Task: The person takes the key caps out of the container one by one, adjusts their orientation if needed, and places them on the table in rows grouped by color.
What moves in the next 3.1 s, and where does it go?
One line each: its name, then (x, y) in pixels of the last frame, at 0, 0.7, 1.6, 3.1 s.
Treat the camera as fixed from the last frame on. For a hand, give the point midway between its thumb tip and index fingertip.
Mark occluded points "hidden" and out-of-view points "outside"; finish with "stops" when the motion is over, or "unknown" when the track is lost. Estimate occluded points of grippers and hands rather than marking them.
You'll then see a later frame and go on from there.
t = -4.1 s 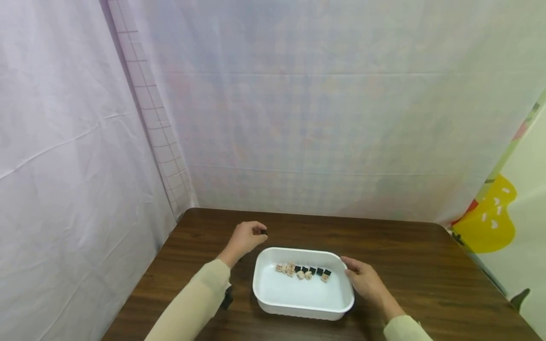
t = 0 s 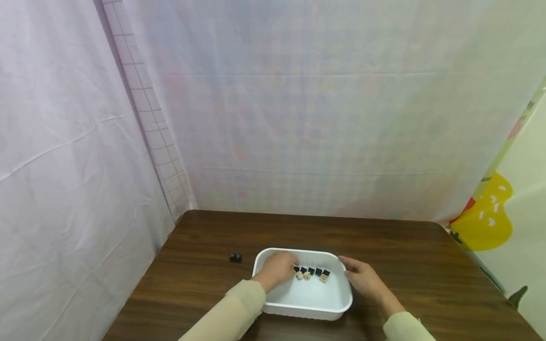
black keycap: (297, 268) (298, 274) (291, 259) (230, 239)
left hand: (302, 266) (304, 274) (302, 259) (240, 238)

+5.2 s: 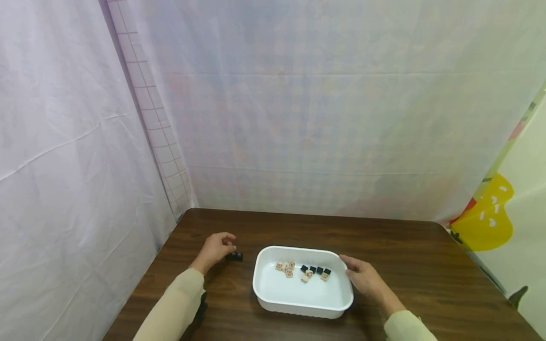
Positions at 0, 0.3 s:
left hand: (244, 241) (265, 237)

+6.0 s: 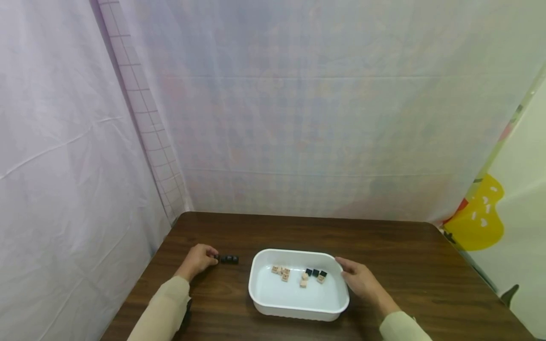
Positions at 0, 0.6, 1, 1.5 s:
left hand: (226, 256) (227, 255) (230, 246) (264, 238)

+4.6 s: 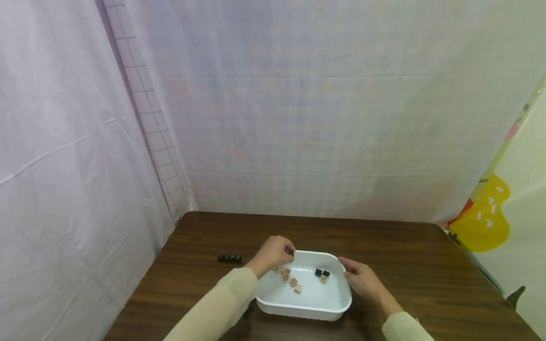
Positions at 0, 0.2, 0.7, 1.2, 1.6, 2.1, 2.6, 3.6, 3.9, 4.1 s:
black keycap: (291, 253) (288, 249) (271, 240) (249, 236) (227, 239) (213, 250) (214, 256) (215, 257) (215, 257) hidden
left hand: (301, 253) (298, 249) (282, 240) (259, 235) (237, 237) (222, 249) (223, 255) (227, 247) (237, 240) (250, 238)

